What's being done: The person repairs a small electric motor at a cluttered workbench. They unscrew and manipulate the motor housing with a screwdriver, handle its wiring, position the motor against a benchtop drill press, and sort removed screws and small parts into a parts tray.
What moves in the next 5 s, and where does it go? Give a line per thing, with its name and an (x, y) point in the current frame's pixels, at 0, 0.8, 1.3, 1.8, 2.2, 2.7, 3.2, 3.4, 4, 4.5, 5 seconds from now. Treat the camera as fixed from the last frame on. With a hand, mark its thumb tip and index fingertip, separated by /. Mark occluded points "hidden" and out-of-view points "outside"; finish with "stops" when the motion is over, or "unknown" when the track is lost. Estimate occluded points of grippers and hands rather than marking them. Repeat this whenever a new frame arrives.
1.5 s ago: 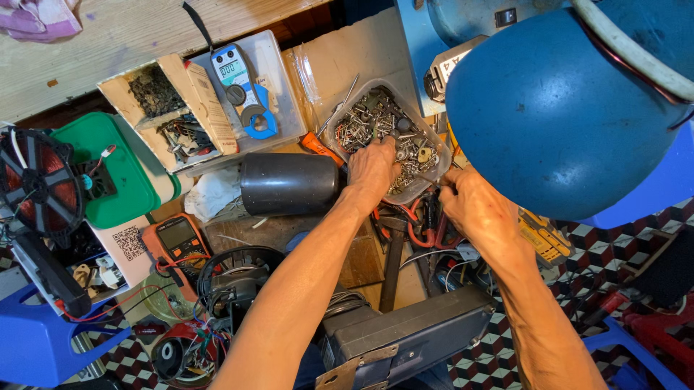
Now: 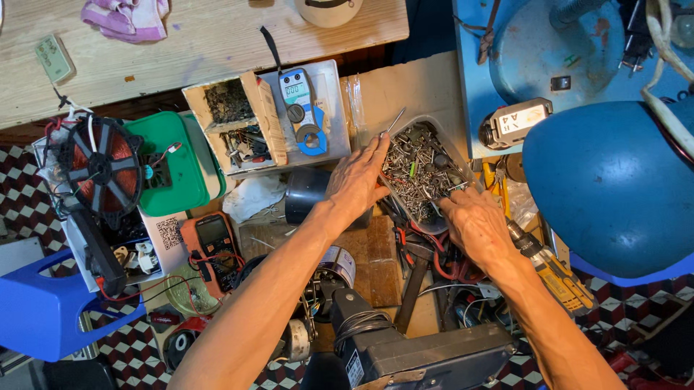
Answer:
left hand: (384, 193)/(381, 132) (389, 192)/(383, 133) (388, 194)/(383, 134) (388, 194)/(383, 134) (389, 193)/(384, 134) (388, 192)/(385, 132) (386, 192)/(384, 132) (392, 188)/(395, 149) (380, 176)/(378, 170) stops
right hand: (451, 218)/(441, 205) (429, 208)/(416, 194) (438, 225)/(421, 201) (421, 185)/(414, 171) (432, 196)/(428, 195) (430, 184)/(429, 174) (419, 185)/(421, 183) (415, 189)/(415, 191) (396, 165)/(389, 138) (423, 196)/(410, 181) (427, 203)/(421, 195)

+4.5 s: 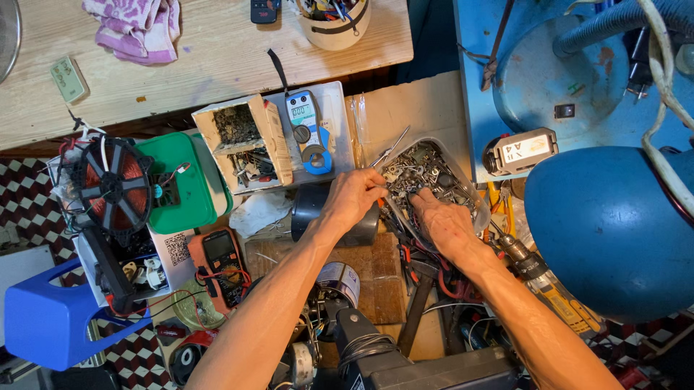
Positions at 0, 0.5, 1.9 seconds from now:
right hand: (428, 214)/(415, 199) (432, 222)/(426, 213) (413, 196)/(408, 188)

